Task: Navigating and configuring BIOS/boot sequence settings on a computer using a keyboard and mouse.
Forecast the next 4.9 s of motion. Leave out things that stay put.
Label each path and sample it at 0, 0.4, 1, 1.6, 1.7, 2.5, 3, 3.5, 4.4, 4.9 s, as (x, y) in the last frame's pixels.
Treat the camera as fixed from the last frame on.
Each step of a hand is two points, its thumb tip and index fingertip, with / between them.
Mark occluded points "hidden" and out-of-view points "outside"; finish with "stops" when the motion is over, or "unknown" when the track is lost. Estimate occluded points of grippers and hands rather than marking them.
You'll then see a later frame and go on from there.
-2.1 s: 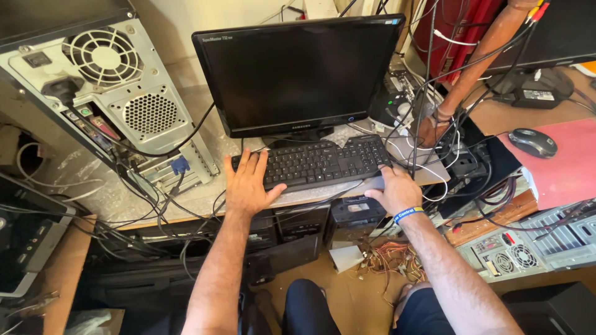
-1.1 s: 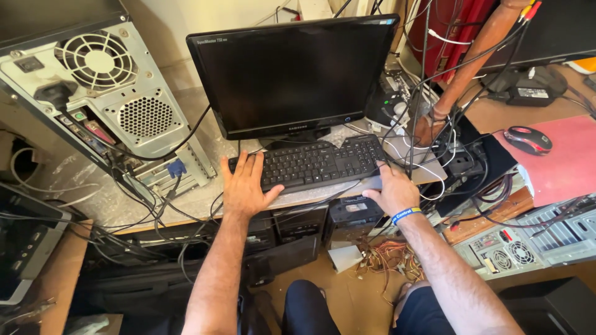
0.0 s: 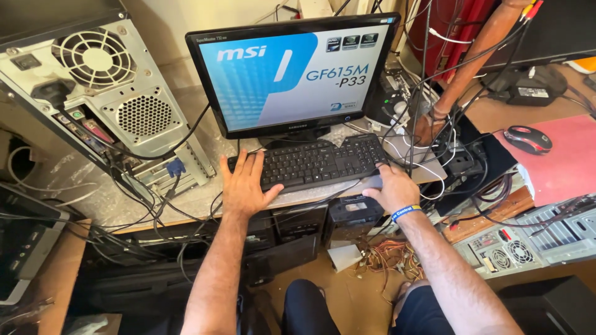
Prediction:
left hand: (283, 186)/(261, 150) (284, 186)/(263, 151) (280, 182)/(254, 155) (277, 181)/(253, 158) (276, 181)/(252, 159) (275, 180)/(254, 162) (274, 180)/(254, 163) (274, 180)/(254, 164) stops

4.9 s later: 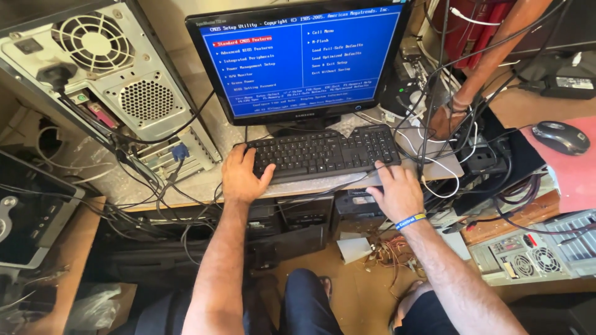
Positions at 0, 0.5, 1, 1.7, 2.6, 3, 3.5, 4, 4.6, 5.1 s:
right hand: (370, 189)/(378, 163) (359, 193)/(361, 166) (365, 189)/(377, 160) (369, 189)/(388, 155) (359, 175)/(387, 149) (367, 174)/(391, 150) (364, 173)/(392, 149) (362, 169)/(394, 148) (366, 170)/(396, 148) (357, 167)/(395, 145)

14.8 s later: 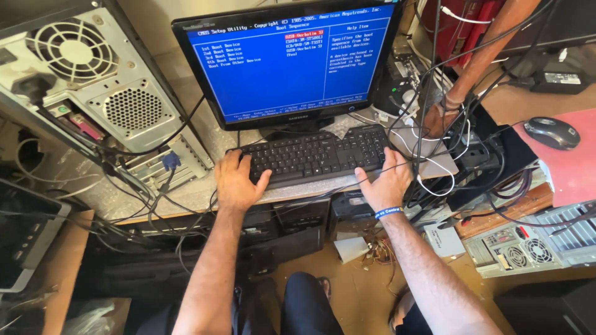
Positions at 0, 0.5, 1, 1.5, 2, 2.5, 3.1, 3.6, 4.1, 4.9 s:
left hand: (270, 171)/(249, 156) (328, 169)/(313, 139) (337, 160)/(319, 135) (334, 180)/(318, 137) (330, 185)/(318, 137) (277, 171)/(253, 145) (261, 170)/(236, 154) stops
right hand: (357, 171)/(386, 147) (359, 171)/(386, 147) (359, 170)/(386, 146) (359, 171)/(388, 146) (359, 173)/(386, 147) (359, 174)/(386, 149) (401, 240)/(406, 219) (415, 283)/(420, 271) stops

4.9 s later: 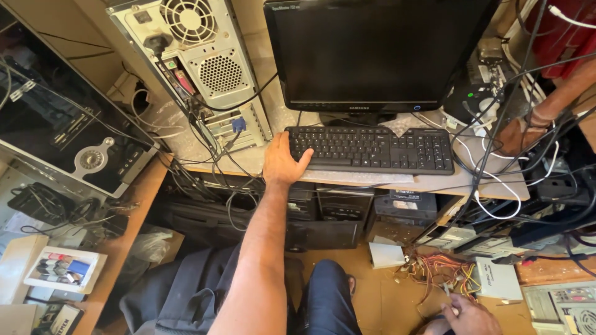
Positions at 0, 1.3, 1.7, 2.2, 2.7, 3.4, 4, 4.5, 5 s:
dark gray backpack: (203, 294) (203, 294) (203, 294) (203, 294) (203, 294) (203, 294) (203, 294) (206, 308) (204, 304)
left hand: (310, 149)/(286, 132) (309, 148)/(286, 131) (309, 148)/(286, 131) (308, 149)/(285, 132) (308, 148)/(285, 132) (308, 148)/(285, 132) (264, 186)/(261, 172) (253, 250)/(250, 241) (262, 247)/(259, 235)
right hand: (443, 303)/(450, 295) (444, 303)/(449, 303) (444, 302)/(451, 299) (443, 303)/(450, 296) (441, 304)/(449, 295) (442, 305)/(449, 296) (437, 301)/(443, 295) (374, 269)/(377, 257) (282, 226)/(281, 218)

